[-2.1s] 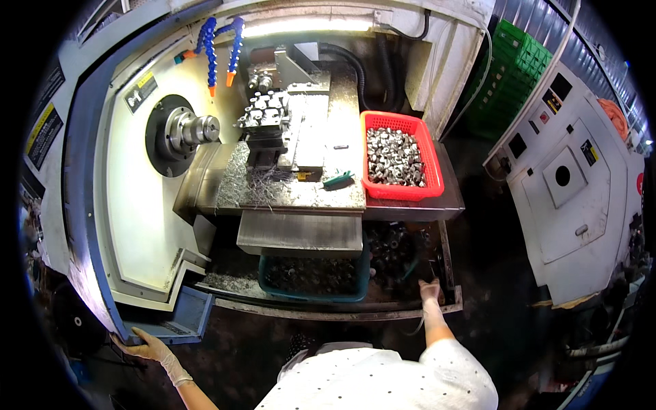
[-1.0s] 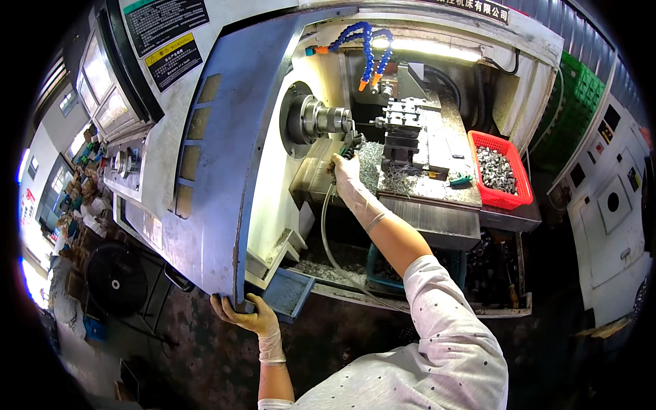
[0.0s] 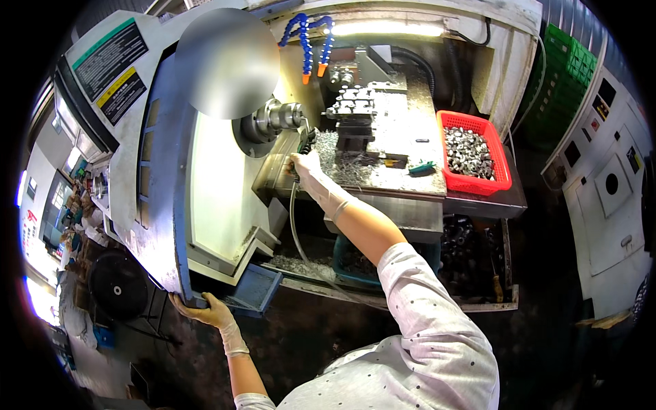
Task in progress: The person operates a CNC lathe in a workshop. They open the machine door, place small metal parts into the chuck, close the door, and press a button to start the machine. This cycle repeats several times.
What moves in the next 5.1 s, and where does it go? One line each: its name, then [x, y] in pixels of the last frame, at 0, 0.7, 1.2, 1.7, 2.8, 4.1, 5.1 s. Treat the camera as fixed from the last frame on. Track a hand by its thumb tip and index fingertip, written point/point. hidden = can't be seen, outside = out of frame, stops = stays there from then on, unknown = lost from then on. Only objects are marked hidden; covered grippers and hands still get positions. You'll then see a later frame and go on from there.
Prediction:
blue sliding lathe door: [169, 174] [158, 182] [160, 175] [157, 184] [200, 169] [183, 189] [183, 189]
air blow gun with hose: [302, 148] [490, 264] hidden hidden hidden hidden hidden
small round metal part: hidden hidden hidden [342, 270] [317, 109] [319, 105] hidden
left hand: [200, 297]/[172, 296] [194, 297]/[166, 300] [194, 294]/[163, 294] [198, 302]/[168, 304] [214, 304]/[188, 309] [112, 199]/[100, 181] outside
right hand: [292, 152]/[297, 148] [478, 266]/[486, 260] [405, 250]/[406, 243] [345, 266]/[342, 265] [299, 120]/[321, 105] [306, 106]/[326, 107] outside

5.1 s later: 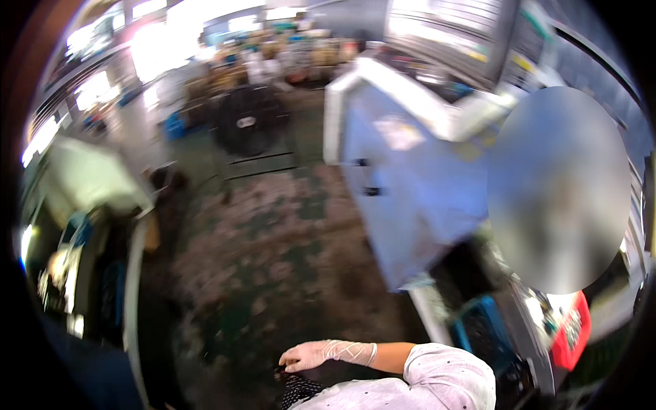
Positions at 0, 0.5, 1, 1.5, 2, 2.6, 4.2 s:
steel hex key: hidden hidden [83, 277] [81, 286] [57, 327] [61, 332] [64, 334]
right hand: [290, 370]/[285, 362] [134, 347]/[132, 346] [67, 338]/[68, 339] [85, 280]/[80, 280] [59, 328]/[59, 331] [60, 333]/[61, 336] [69, 343]/[71, 347]

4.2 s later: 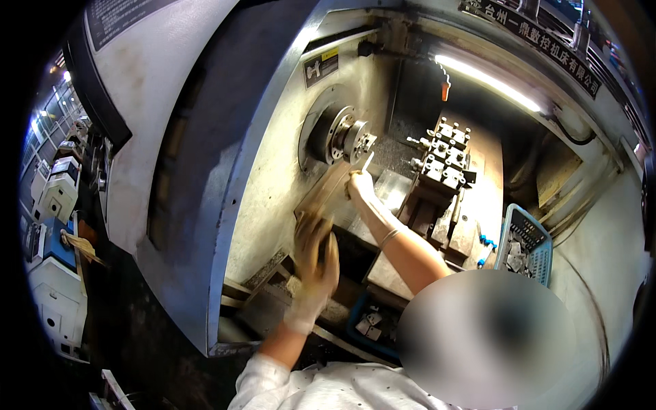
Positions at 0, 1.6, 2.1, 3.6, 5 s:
steel hex key: [366, 164] [367, 165] [378, 165] [361, 139] [371, 167]
square metal plate with holes: [369, 142] hidden hidden hidden [363, 212]
left hand: [325, 248]/[327, 231] [366, 125]/[363, 117] [361, 134]/[358, 120] [347, 172]/[340, 158] [359, 211]/[356, 202]
right hand: [352, 172]/[348, 172] [370, 171]/[364, 174] [370, 171]/[370, 171] [354, 140]/[359, 143] [399, 256]/[402, 233]

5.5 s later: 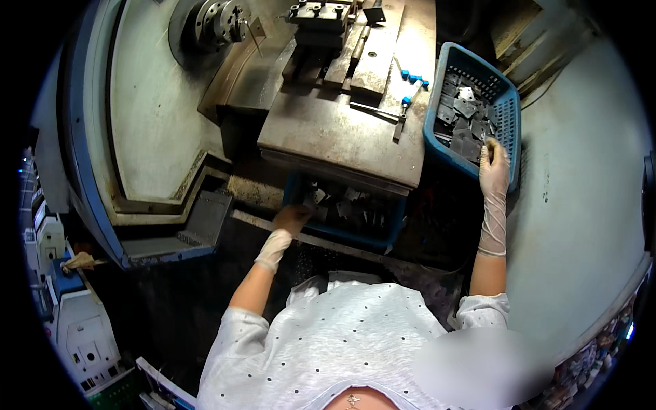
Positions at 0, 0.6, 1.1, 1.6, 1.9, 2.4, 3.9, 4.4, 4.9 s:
steel hex key: [253, 38] [253, 38] [253, 38] [253, 38] [253, 38] [253, 38] [267, 43] outside [274, 46]
square metal plate with holes: hidden hidden [292, 203] [262, 190] [267, 174] [207, 40] hidden hidden hidden
left hand: [312, 210]/[309, 208] [334, 187]/[331, 185] [278, 199]/[284, 201] [251, 197]/[250, 188] [243, 176]/[256, 173] [218, 37]/[213, 40] [242, 29]/[222, 17] [243, 35]/[222, 30] [246, 32]/[223, 27]
right hand: [485, 147]/[489, 143] [472, 228]/[470, 220] [304, 207]/[301, 205] [280, 204]/[269, 191] [279, 181]/[276, 164] [337, 149]/[335, 124] [263, 51]/[268, 46] [253, 13]/[259, 6] [264, 53]/[269, 55]

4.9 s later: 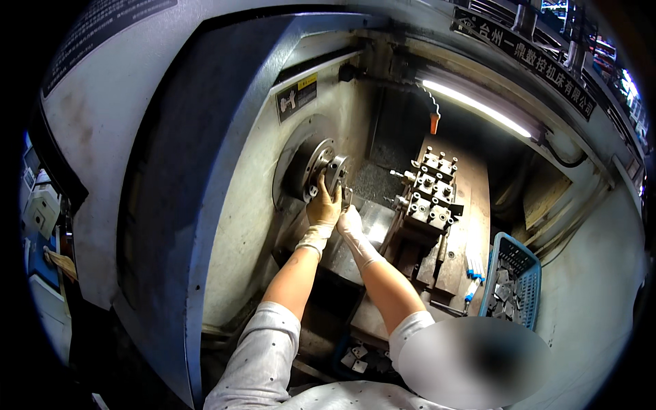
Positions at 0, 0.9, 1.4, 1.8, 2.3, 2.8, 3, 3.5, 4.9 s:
steel hex key: [350, 199] [337, 205] [334, 205] [328, 205] [327, 208] [345, 200] [339, 205] [344, 200] [347, 197]
left hand: [340, 187]/[320, 171] [343, 158]/[342, 152] [333, 164]/[334, 152] [344, 155]/[334, 154] [345, 152]/[339, 152] [340, 170]/[333, 156] [340, 167]/[335, 155] [341, 161]/[337, 150] [343, 161]/[338, 155]
right hand: [343, 207]/[344, 209] [332, 218]/[332, 219] [334, 220]/[327, 225] [311, 223]/[308, 224] [320, 223]/[316, 228] [342, 206]/[340, 214] [330, 210]/[319, 224] [340, 207]/[337, 216] [335, 219]/[335, 221]

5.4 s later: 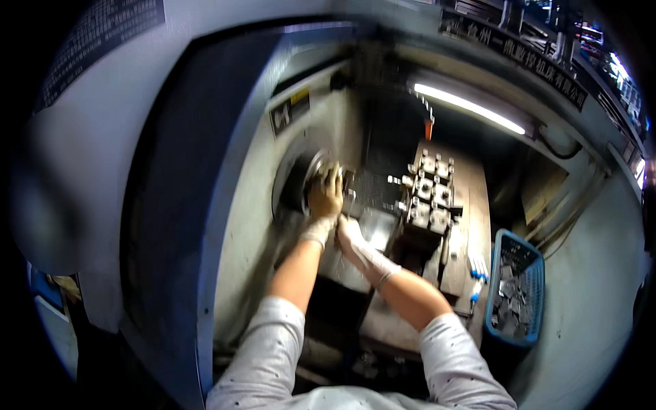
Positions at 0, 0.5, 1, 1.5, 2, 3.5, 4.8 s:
dark blue sliding lathe door: [179, 200] [179, 200] [179, 200] [194, 261] [264, 269] hidden hidden
steel hex key: [352, 204] [377, 250] [441, 320] [426, 319] hidden hidden hidden
round lathe chuck fixture: [326, 184] [321, 176] [333, 317] [333, 317] hidden hidden hidden
left hand: [341, 176]/[340, 165] [357, 171]/[342, 156] [225, 383]/[149, 377] [111, 254]/[73, 230] unknown
right hand: [343, 212]/[336, 223] [388, 261]/[380, 261] [407, 343]/[407, 327] [240, 398]/[243, 380] [300, 366]/[305, 358] unknown

